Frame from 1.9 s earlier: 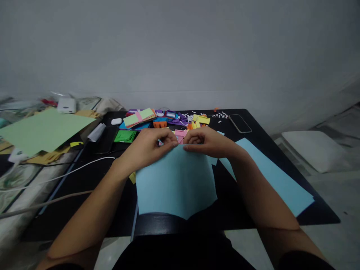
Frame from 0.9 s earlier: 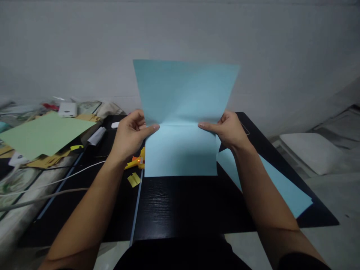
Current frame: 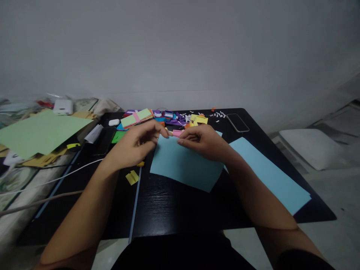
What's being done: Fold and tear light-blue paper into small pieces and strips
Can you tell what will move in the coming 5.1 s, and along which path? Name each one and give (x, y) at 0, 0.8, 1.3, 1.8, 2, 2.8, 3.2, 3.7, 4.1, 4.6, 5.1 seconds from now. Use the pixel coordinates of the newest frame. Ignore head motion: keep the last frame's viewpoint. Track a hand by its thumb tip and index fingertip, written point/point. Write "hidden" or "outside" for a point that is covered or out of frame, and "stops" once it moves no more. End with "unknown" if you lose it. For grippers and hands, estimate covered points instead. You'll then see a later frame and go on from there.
light-blue paper sheet: (184, 165) (170, 190) (180, 192) (177, 201) (176, 201) (194, 208) (194, 207) (182, 214) (183, 216) (184, 219) (185, 219)
right hand: (175, 143)/(179, 146) (205, 163)/(205, 166) (196, 168)/(201, 163) (184, 172)/(186, 167) (182, 170)/(184, 162) (182, 168)/(183, 165) (189, 166)/(187, 164) (186, 184)/(179, 177) (188, 190)/(177, 178) (189, 190)/(177, 175) (190, 190)/(178, 173)

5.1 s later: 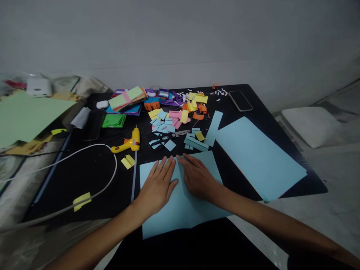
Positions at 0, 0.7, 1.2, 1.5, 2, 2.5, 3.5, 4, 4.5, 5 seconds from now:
light-blue paper sheet: (182, 198) (183, 198) (183, 198) (182, 199) (182, 199) (181, 196) (183, 199) (181, 195) (177, 178) (165, 179)
left hand: (177, 180)/(178, 160) (177, 180)/(177, 160) (177, 180)/(177, 160) (177, 180)/(176, 161) (177, 180)/(177, 161) (176, 181)/(177, 161) (177, 181)/(175, 162) (176, 177)/(174, 159) (174, 183)/(170, 161) (173, 183)/(168, 162)
right hand: (187, 172)/(175, 156) (187, 172)/(175, 157) (187, 172)/(176, 158) (187, 171)/(176, 158) (187, 172)/(175, 158) (186, 172)/(177, 157) (186, 173)/(177, 157) (186, 172)/(178, 157) (185, 170)/(182, 155) (186, 171)/(182, 155)

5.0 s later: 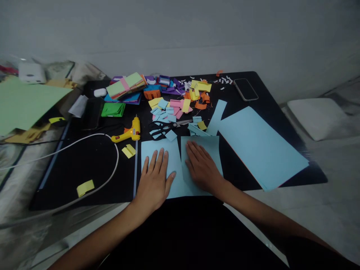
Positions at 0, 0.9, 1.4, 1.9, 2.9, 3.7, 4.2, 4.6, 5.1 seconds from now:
light-blue paper sheet: (166, 168) (162, 169) (164, 173) (146, 132) (161, 145) (163, 161) (159, 169) (157, 171) (156, 175)
light-blue paper half-sheet: (202, 165) (204, 163) (203, 162) (194, 176) (200, 164) stops
left hand: (174, 172)/(169, 152) (170, 175)/(164, 154) (166, 174)/(166, 162) (131, 119)/(136, 119) (158, 123)/(164, 136) (175, 141)/(173, 138) (175, 142)/(173, 144) stops
right hand: (187, 161)/(184, 145) (190, 162)/(185, 146) (188, 160)/(179, 154) (178, 169)/(171, 160) (183, 132)/(185, 129) (182, 133)/(183, 134) (176, 144)/(178, 138) (177, 146)/(176, 138) (177, 149)/(176, 141)

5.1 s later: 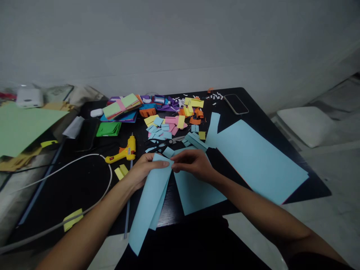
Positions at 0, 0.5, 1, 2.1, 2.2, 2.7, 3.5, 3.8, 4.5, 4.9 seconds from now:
light-blue paper sheet: (151, 201) (152, 201) (152, 202) (153, 201) (153, 201) (153, 201) (155, 199) (158, 193) (171, 181) (164, 170)
left hand: (170, 164)/(168, 163) (170, 163)/(169, 163) (170, 163)/(170, 164) (171, 163)/(169, 164) (170, 163)/(169, 164) (171, 163)/(170, 163) (163, 151)/(158, 157) (164, 151)/(163, 155) (167, 154)/(165, 158) (165, 152)/(163, 156)
right hand: (173, 170)/(171, 160) (173, 167)/(172, 160) (173, 166)/(171, 160) (174, 164)/(172, 160) (174, 164)/(172, 160) (173, 164)/(172, 160) (175, 158)/(178, 163) (176, 155)/(178, 160) (183, 145)/(185, 150) (184, 143)/(185, 148)

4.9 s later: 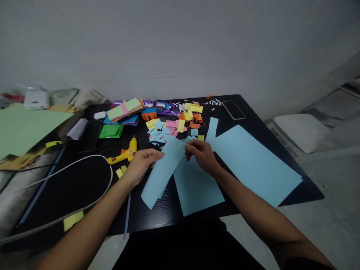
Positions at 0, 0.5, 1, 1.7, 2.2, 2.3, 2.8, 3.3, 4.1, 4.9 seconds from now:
light-blue paper sheet: (164, 171) (168, 160) (167, 141) (183, 179) (185, 191) (186, 192) (185, 194) (186, 195) (190, 194) (191, 193)
left hand: (166, 154)/(164, 158) (167, 155)/(166, 159) (149, 141)/(146, 141) (169, 156)/(168, 153) (176, 163)/(168, 171) (177, 164)/(168, 171) (175, 163)/(169, 172) (175, 164)/(171, 172) (173, 165)/(172, 161) (171, 162)/(168, 166)
right hand: (184, 145)/(185, 151) (191, 138)/(191, 143) (194, 137)/(194, 141) (170, 166)/(176, 168) (173, 160)/(173, 150) (173, 160)/(173, 155) (174, 160)/(173, 157) (173, 161)/(174, 157) stops

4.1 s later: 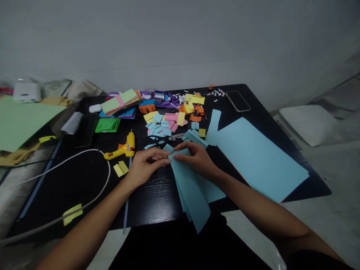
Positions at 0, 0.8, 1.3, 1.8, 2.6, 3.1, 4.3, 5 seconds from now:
light-blue paper sheet: (190, 191) (191, 190) (187, 183) (185, 179) (185, 183) (172, 174) stops
left hand: (172, 161)/(171, 156) (170, 157)/(167, 162) (166, 154)/(164, 160) (163, 152)/(162, 157) (169, 155)/(167, 158) (145, 158)/(144, 164) (161, 168)/(163, 166) (161, 166)/(164, 167)
right hand: (173, 157)/(174, 150) (171, 158)/(174, 152) (176, 147)/(176, 149) (180, 140)/(185, 155) (167, 160)/(174, 166) (185, 164)/(190, 169) (178, 166)/(176, 163) (180, 162)/(176, 164)

